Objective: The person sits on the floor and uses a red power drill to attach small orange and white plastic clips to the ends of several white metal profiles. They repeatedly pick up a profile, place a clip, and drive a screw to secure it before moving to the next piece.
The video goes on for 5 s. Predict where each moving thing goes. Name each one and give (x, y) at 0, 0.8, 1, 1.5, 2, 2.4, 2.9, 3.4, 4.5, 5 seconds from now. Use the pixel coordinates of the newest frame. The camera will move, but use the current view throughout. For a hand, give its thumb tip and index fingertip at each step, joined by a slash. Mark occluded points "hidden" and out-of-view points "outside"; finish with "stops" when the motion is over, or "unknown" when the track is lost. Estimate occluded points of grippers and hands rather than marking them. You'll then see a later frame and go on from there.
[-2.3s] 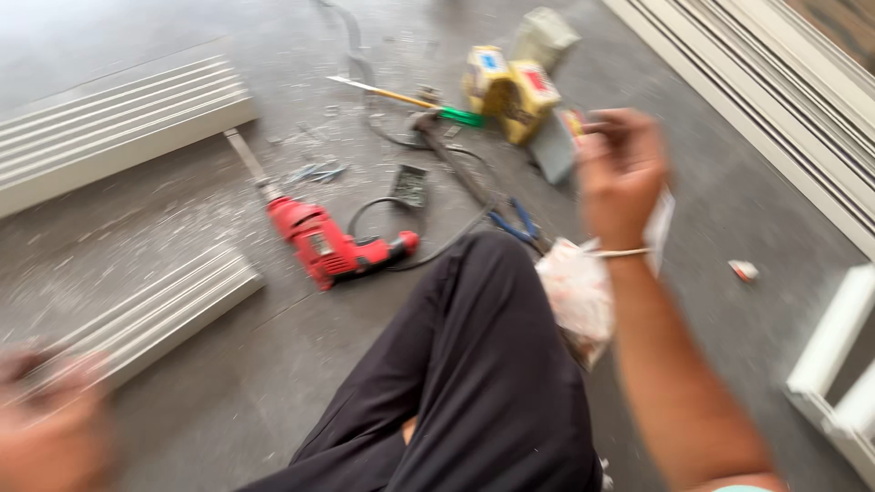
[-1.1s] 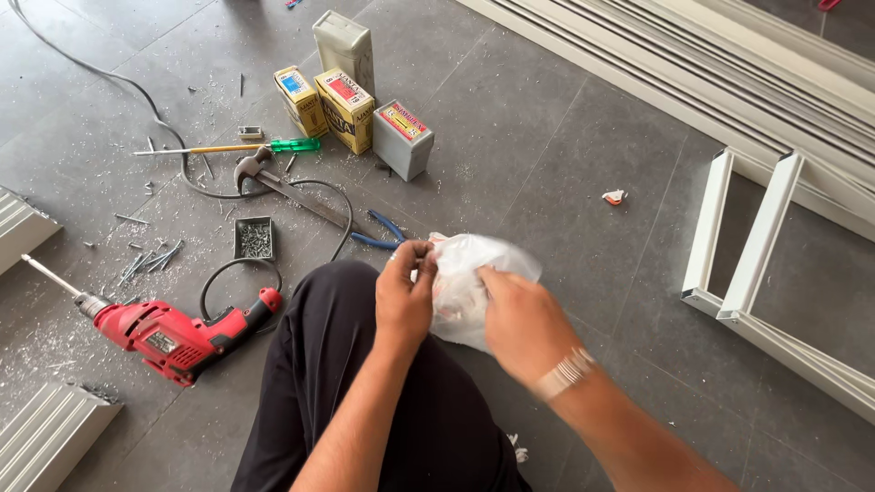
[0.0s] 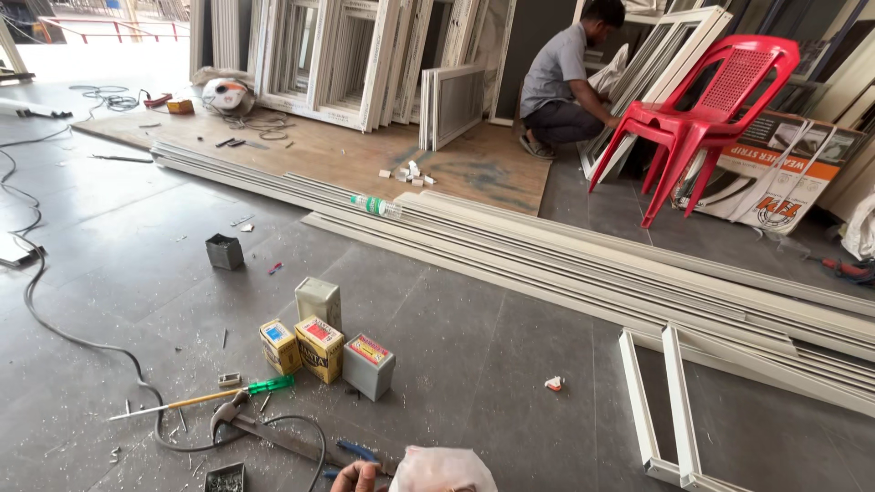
translucent plastic bag of clips: (442, 471) outside (447, 491) (431, 481) stops
handful of orange and white clips: hidden hidden hidden (463, 447) outside outside stops
left hand: (374, 429)/(375, 434) outside outside outside outside outside outside outside outside outside
right hand: outside/(411, 482) outside outside (445, 486)/(433, 466) outside outside outside outside outside outside

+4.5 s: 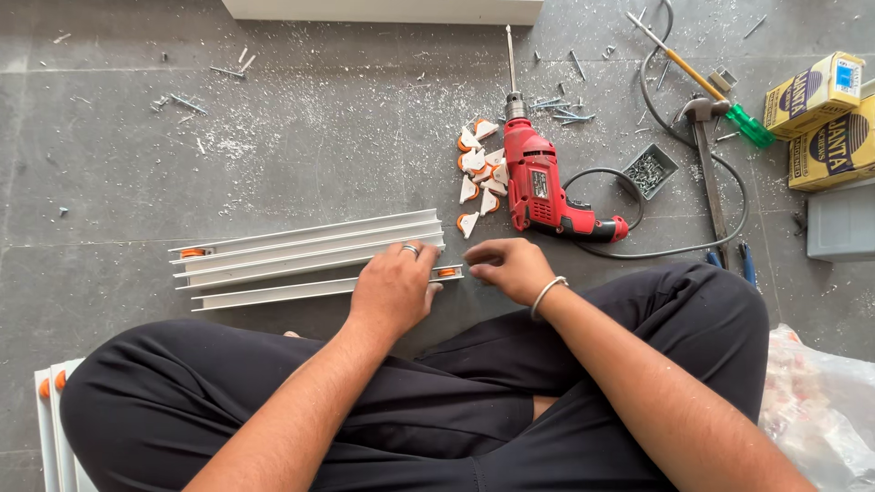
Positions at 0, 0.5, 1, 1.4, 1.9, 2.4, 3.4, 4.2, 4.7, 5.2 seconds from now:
short white metal profile: (328, 288) (330, 290) (326, 292) (327, 293) (327, 290) (327, 298) (273, 179) stops
left hand: (435, 290)/(430, 257) (444, 288)/(435, 270) (447, 290)/(437, 269) (450, 291)/(441, 270) (420, 291)/(427, 273) (419, 288)/(425, 280) (416, 172)/(401, 147) (414, 247)/(384, 259) (407, 254)/(378, 261) (397, 248)/(380, 242)
right hand: (468, 268)/(461, 254) (462, 266)/(455, 259) (468, 258)/(461, 251) (454, 271)/(448, 261) (458, 277)/(464, 274) (424, 284)/(440, 269) (479, 218)/(470, 213) (417, 204)/(417, 198) stops

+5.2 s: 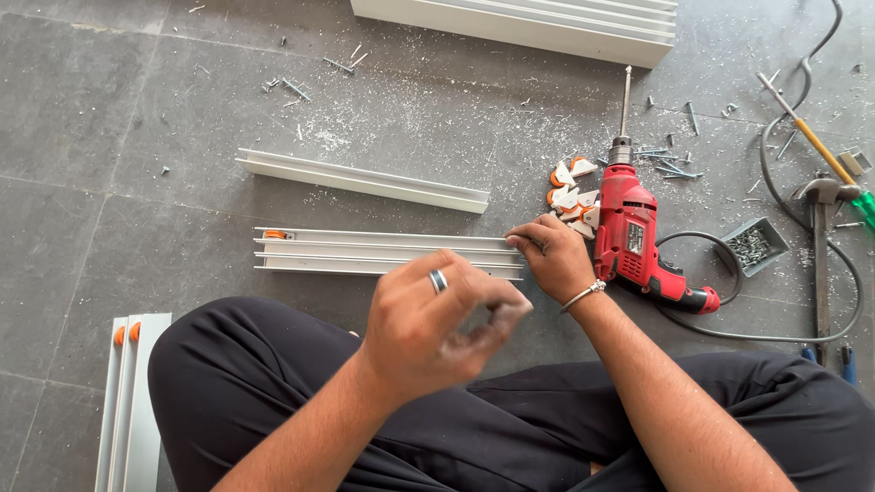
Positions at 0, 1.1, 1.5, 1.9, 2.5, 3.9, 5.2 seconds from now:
short white metal profile: (386, 241) (404, 313) (404, 316) (399, 314) (402, 317) (399, 313) (405, 319)
orange and white roller clip: hidden (572, 320) (550, 320) (523, 319) stops
left hand: (512, 304)/(505, 300) (429, 334)/(440, 309) (469, 332)/(475, 306) (469, 325)/(477, 315) (505, 328)/(525, 320) (504, 337)/(511, 299) (509, 263)/(502, 260)
right hand: (504, 234)/(504, 229) (575, 323)/(556, 294) (561, 319)/(551, 307) (543, 315)/(539, 307) (549, 334)/(552, 330) (744, 244)/(755, 241) (597, 279)/(647, 209)

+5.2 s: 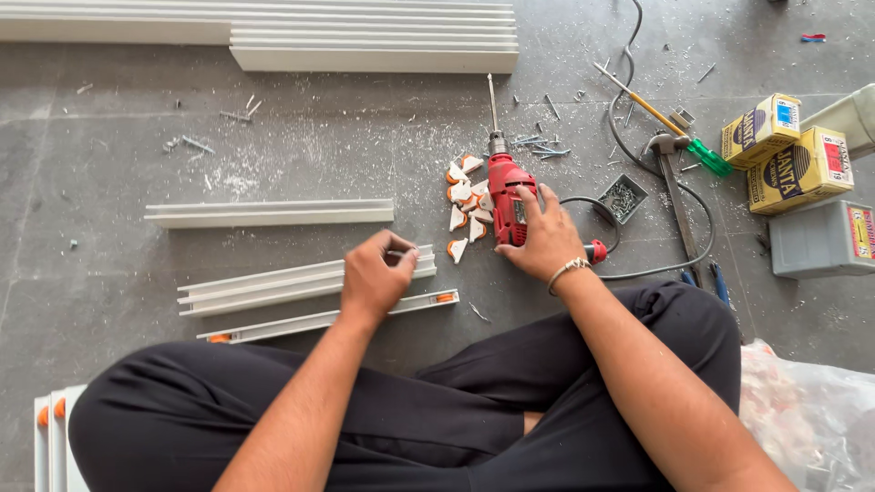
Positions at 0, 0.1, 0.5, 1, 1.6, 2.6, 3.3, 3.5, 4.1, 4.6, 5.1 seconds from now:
red power drill: (511, 205) (509, 204) (525, 185) (616, 215) (580, 229) (587, 223) (666, 221) (593, 258) (549, 255) (533, 256) (496, 266)
small metal screw: (401, 253) (393, 249) (382, 243) (362, 201) (361, 201) (365, 171) (437, 267) (420, 295) (404, 288) (405, 285) hidden
left hand: (414, 249)/(409, 248) (400, 244)/(396, 245) (385, 236)/(381, 232) (358, 199)/(365, 193) (352, 202)/(359, 195) (408, 232)/(394, 202) (442, 309)/(441, 278) (438, 312)/(447, 286) (433, 314)/(446, 297) (433, 313)/(444, 296) (432, 313)/(439, 287)
right hand: (497, 248)/(518, 180) (498, 265)/(511, 179) (514, 222)/(534, 153) (672, 231)/(622, 211) (629, 231)/(586, 225) (634, 228)/(581, 218) (724, 274)/(672, 197) (650, 306)/(574, 211) (561, 312)/(515, 212) (562, 301)/(509, 214) (531, 296)/(489, 231)

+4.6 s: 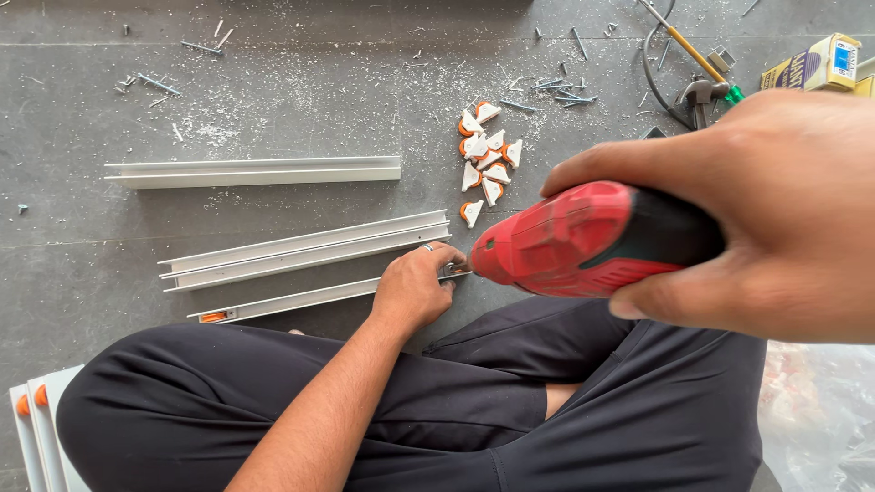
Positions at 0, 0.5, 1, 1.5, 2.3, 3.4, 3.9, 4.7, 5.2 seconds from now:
red power drill: (588, 241) (552, 253) (552, 254) (553, 255) (547, 258) (493, 291) (503, 264) (621, 184) (620, 175)
short white metal profile: (327, 294) (323, 297) (322, 296) (323, 296) (324, 296) (320, 297) (328, 297) (353, 280) outside
orange and white roller clip: (455, 271) hidden hidden hidden hidden hidden hidden (478, 262) outside
left hand: (449, 285)/(461, 267) (448, 285)/(455, 256) (451, 281)/(453, 253) (452, 283)/(455, 255) (455, 281)/(451, 256) (443, 273)/(441, 262) (442, 281)/(441, 264) (402, 271)/(400, 264) (22, 346)/outside
right hand: (641, 307)/(568, 192) (614, 308)/(549, 217) (606, 312)/(554, 239) (605, 314)/(553, 238) (606, 315)/(564, 256) (565, 339)/(510, 274) (573, 309)/(509, 223) (654, 187)/(616, 156) (655, 182)/(617, 158)

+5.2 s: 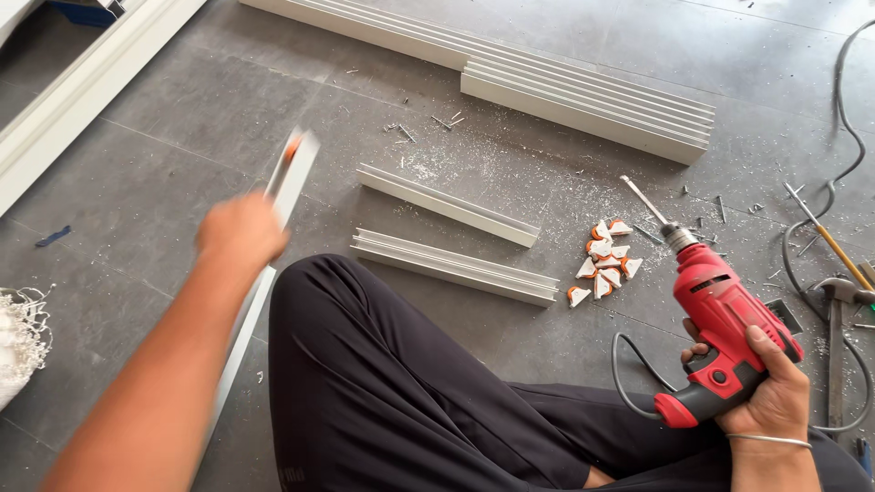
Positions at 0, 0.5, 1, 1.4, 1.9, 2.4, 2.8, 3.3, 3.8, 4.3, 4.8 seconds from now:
red power drill: (722, 317) (707, 317) (766, 321) (761, 311) (808, 323) (808, 321) (811, 324) (810, 327) (808, 328) outside outside
short white metal profile: (268, 221) (230, 365) (234, 312) (234, 312) hidden hidden hidden hidden hidden hidden hidden
short white metal profile: (453, 273) (453, 273) (453, 273) (457, 279) (490, 303) (490, 303) (490, 303) (497, 306) stops
orange and white roller clip: (293, 148) (271, 211) (247, 278) (247, 278) hidden hidden hidden hidden hidden hidden hidden
orange and white roller clip: (577, 295) (577, 295) (577, 295) (577, 295) (584, 297) (572, 312) (623, 324) (613, 350) (610, 349) (600, 344) (589, 339)
left hand: (271, 239)/(262, 223) (263, 282)/(250, 281) (496, 311)/(500, 300) (519, 320)/(526, 303) (578, 301)/(568, 289) (565, 302)/(565, 291) (620, 332)/(610, 313) (609, 360)/(606, 341) (606, 359)/(624, 344) (632, 329)/(640, 312) (756, 359)/(754, 339)
right hand: (754, 332)/(725, 305) (736, 330)/(707, 304) (802, 337)/(764, 307) (798, 326)/(759, 299) (851, 342)/(806, 312) (850, 341)/(803, 311) (856, 345)/(805, 316) (853, 348)/(803, 319) (851, 347)/(803, 321) outside outside

